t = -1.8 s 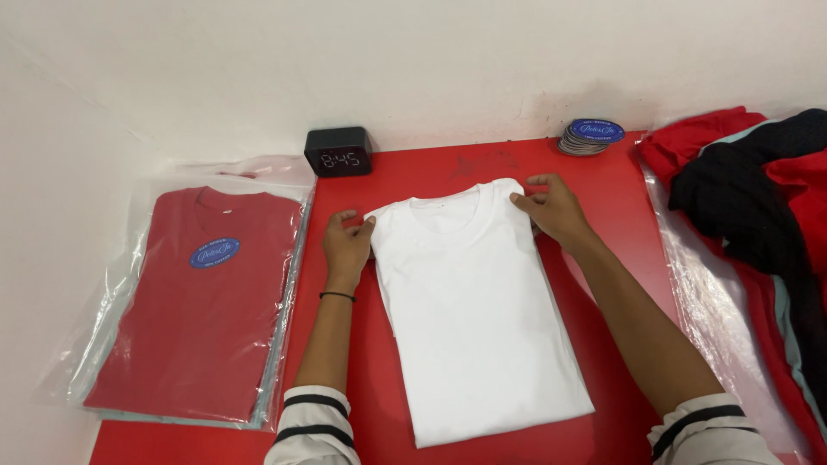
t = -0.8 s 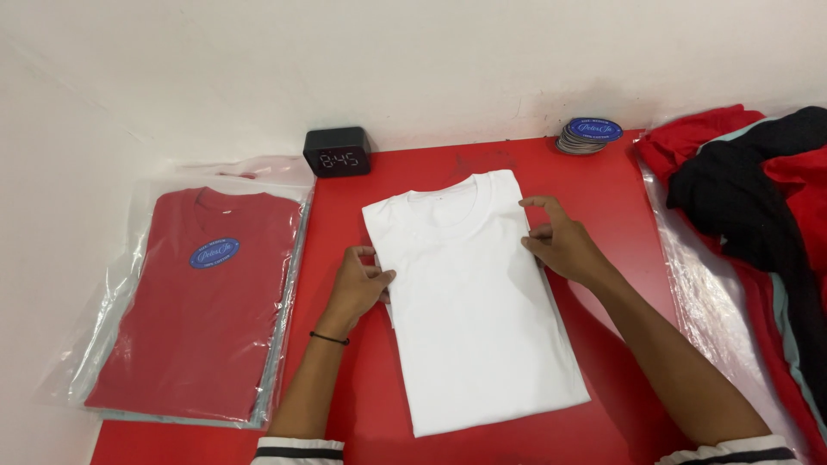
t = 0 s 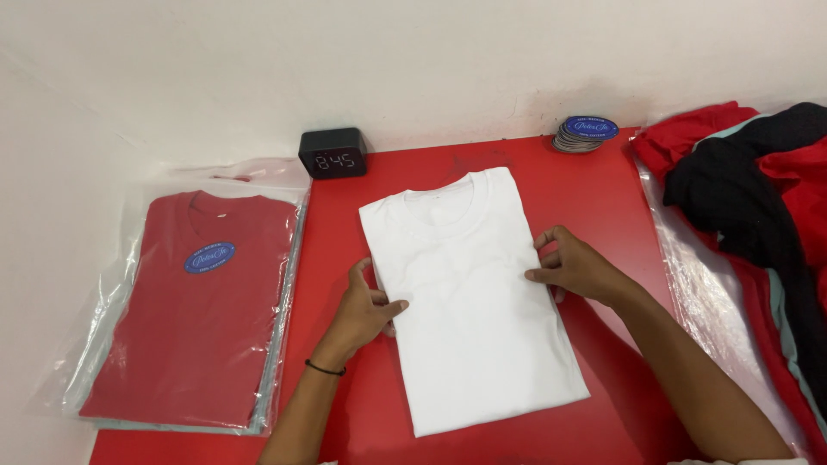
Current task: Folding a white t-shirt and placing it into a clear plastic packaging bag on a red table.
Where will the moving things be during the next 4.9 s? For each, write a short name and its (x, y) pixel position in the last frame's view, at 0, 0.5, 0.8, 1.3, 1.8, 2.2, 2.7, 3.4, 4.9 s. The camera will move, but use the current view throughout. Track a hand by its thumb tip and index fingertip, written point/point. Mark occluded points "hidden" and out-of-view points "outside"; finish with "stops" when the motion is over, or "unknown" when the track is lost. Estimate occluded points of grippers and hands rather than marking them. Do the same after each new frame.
left hand: (401, 302)/(368, 267) (406, 323)/(373, 297) (418, 351)/(415, 352) (416, 366)/(396, 373) (418, 405)/(393, 403) (408, 359)/(396, 378) (404, 318)/(396, 348) (394, 291)/(388, 293) (382, 265)/(376, 269)
right hand: (531, 275)/(540, 250) (548, 312)/(558, 289) (550, 331)/(551, 315) (558, 344)/(574, 344) (572, 390)/(592, 381) (564, 347)/(571, 358) (548, 300)/(548, 319) (540, 271)/(538, 277) (531, 245)/(535, 251)

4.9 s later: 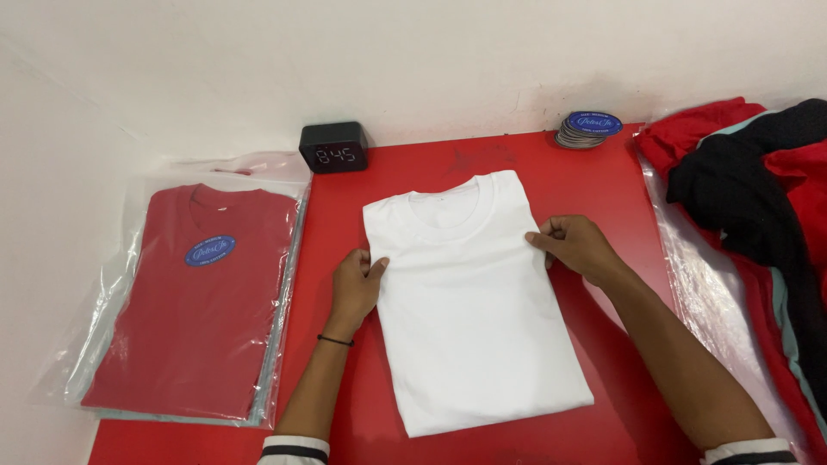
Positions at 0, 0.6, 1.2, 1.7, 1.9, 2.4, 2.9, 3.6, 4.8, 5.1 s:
white t-shirt: (470, 304) (471, 301) (458, 282) (464, 282) (462, 281) (458, 281) (459, 287) stops
left hand: (383, 258)/(377, 262) (384, 237)/(367, 244) (451, 331)/(448, 278) (415, 271)/(418, 238) (451, 276)/(452, 234) (395, 254)/(358, 231) (386, 261)/(360, 230) (343, 248)/(338, 227) (359, 224)/(362, 213) (343, 220)/(339, 206)
right hand: (532, 239)/(536, 245) (525, 210)/(537, 202) (507, 239)/(510, 205) (521, 252)/(526, 245) (469, 240)/(460, 213) (484, 230)/(501, 196) (489, 240)/(515, 205) (493, 235)/(508, 200) stops

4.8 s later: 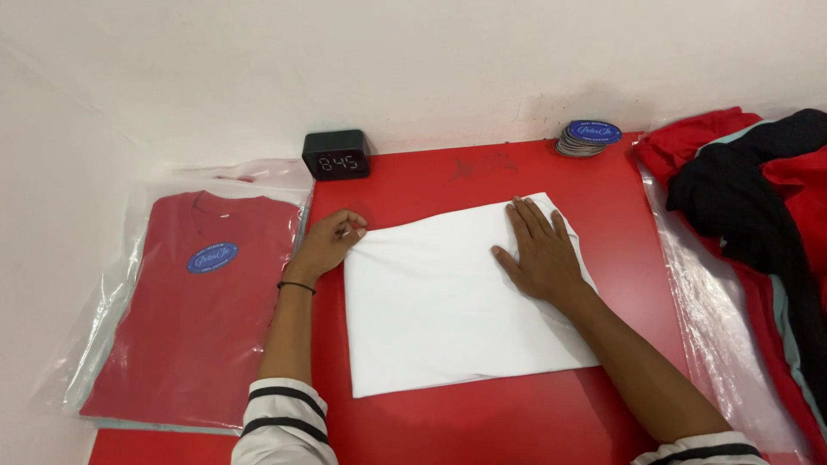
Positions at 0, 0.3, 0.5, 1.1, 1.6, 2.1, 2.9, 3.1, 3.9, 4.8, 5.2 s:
white t-shirt: (465, 296) (465, 295) (465, 296) (468, 294) (469, 295) (472, 298) (478, 284) (476, 287) (478, 280) stops
left hand: (361, 234)/(364, 223) (345, 230)/(341, 216) (351, 237)/(341, 242) (412, 257)/(411, 235) (398, 277)/(372, 245) (485, 364)/(455, 297) (414, 328)/(393, 268) (417, 286)/(406, 256) (422, 275)/(392, 243) (395, 240)/(370, 215) (459, 304)/(445, 261)
right hand: (496, 247)/(509, 210) (496, 247)/(510, 210) (497, 247)/(510, 210) (483, 253)/(489, 215) (503, 269)/(513, 227) (490, 345)/(488, 293) (553, 340)/(554, 297) (549, 291)/(553, 257) (517, 282)/(530, 231) (524, 229)/(544, 198) (478, 306)/(485, 259)

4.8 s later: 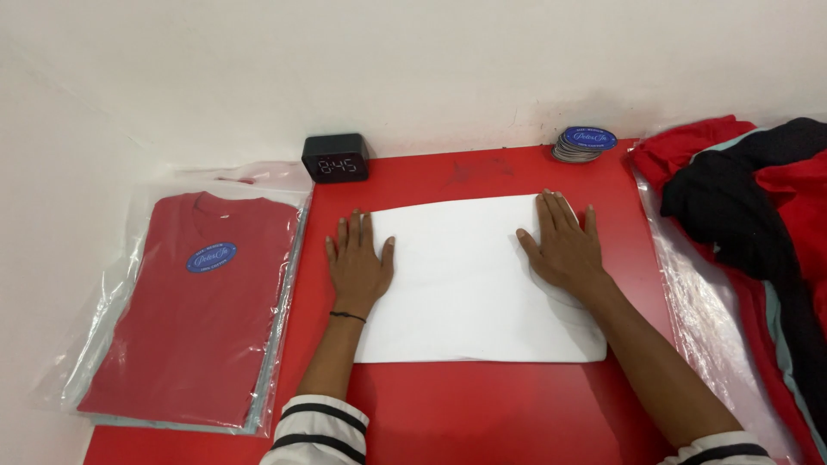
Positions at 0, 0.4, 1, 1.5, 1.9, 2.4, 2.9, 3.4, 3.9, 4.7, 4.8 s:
white t-shirt: (470, 279) (472, 280) (471, 281) (469, 280) (472, 281) (472, 283) (472, 281) (473, 315) stops
left hand: (392, 240)/(368, 215) (454, 304)/(441, 261) (469, 341)/(442, 275) (382, 303)/(380, 268) (363, 228)/(348, 215) (371, 225)/(359, 215) (352, 250)/(357, 224) (347, 330)/(357, 324) (366, 352)/(357, 344) (445, 361)/(451, 306) (440, 356)/(453, 310)
right hand: (520, 231)/(540, 200) (473, 306)/(481, 260) (480, 338)/(493, 278) (549, 324)/(555, 266) (548, 214)/(553, 181) (526, 219)/(533, 195) (550, 233)/(550, 210) (594, 340)/(559, 330) (584, 358)/(566, 343) (493, 357)/(472, 327) (497, 352)/(476, 334)

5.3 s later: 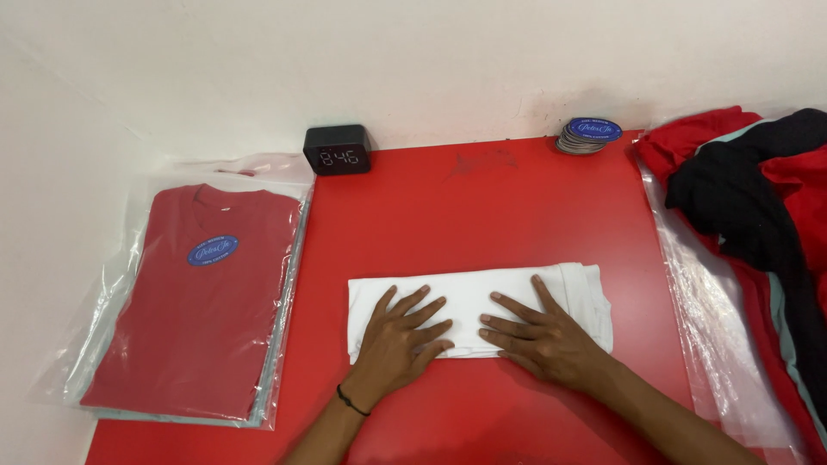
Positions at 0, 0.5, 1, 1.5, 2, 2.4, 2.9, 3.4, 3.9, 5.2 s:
white t-shirt: (477, 313) (477, 316) (478, 313) (484, 279) (497, 216) (495, 206) stops
clear plastic packaging bag: hidden hidden hidden hidden hidden hidden hidden (693, 305) (724, 298) (511, 324)
left hand: (451, 342)/(450, 323) (454, 318)/(437, 274) (423, 321)/(381, 273) (428, 287)/(386, 244) (445, 222)/(406, 185) (447, 211)/(409, 177) (443, 210)/(417, 178) (485, 216)/(477, 193) (554, 233)/(555, 217) (446, 267)/(446, 245)
right hand: (501, 348)/(480, 334) (499, 338)/(479, 317) (497, 333)/(494, 276) (520, 298)/(534, 239) (528, 230)/(549, 179) (535, 213)/(550, 171) (601, 221)/(620, 187) (694, 280)/(700, 283) (767, 251)/(758, 260) (537, 273)/(533, 244)

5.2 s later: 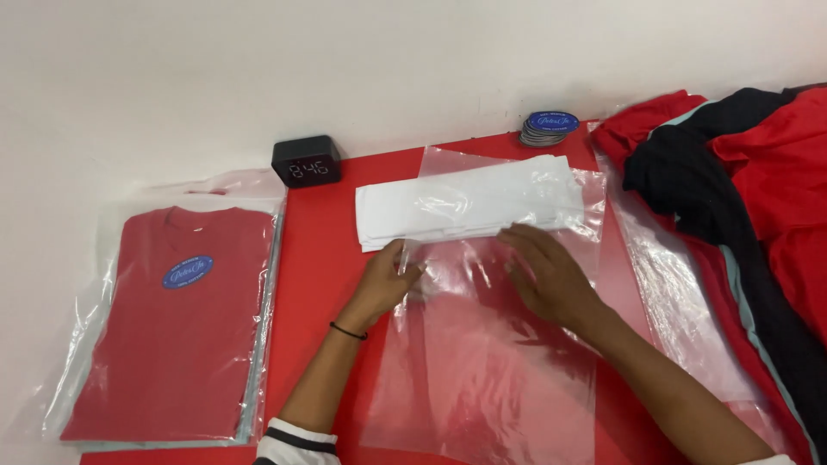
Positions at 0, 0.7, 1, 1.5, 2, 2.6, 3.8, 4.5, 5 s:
white t-shirt: (470, 203) (470, 203) (470, 203) (467, 202) (504, 229) (514, 236) (577, 277) (521, 278) (504, 275)
clear plastic packaging bag: (488, 316) (415, 314) (325, 262) (317, 342) (291, 316) (282, 305) (280, 284) (275, 282) (273, 280)
left hand: (423, 267)/(421, 245) (320, 296)/(323, 274) (259, 234)/(263, 212) (381, 280)/(361, 239) (358, 265)/(336, 229) (411, 286)/(387, 251) (381, 282)/(382, 253) (375, 282)/(376, 245) (375, 286)/(379, 246)
right hand: (508, 265)/(501, 238) (523, 258)/(518, 234) (480, 307)/(474, 280) (498, 245)/(492, 207) (547, 267)/(535, 249) (575, 274)/(551, 249) (472, 252)/(480, 226) (427, 240)/(428, 227) (403, 252)/(400, 236)

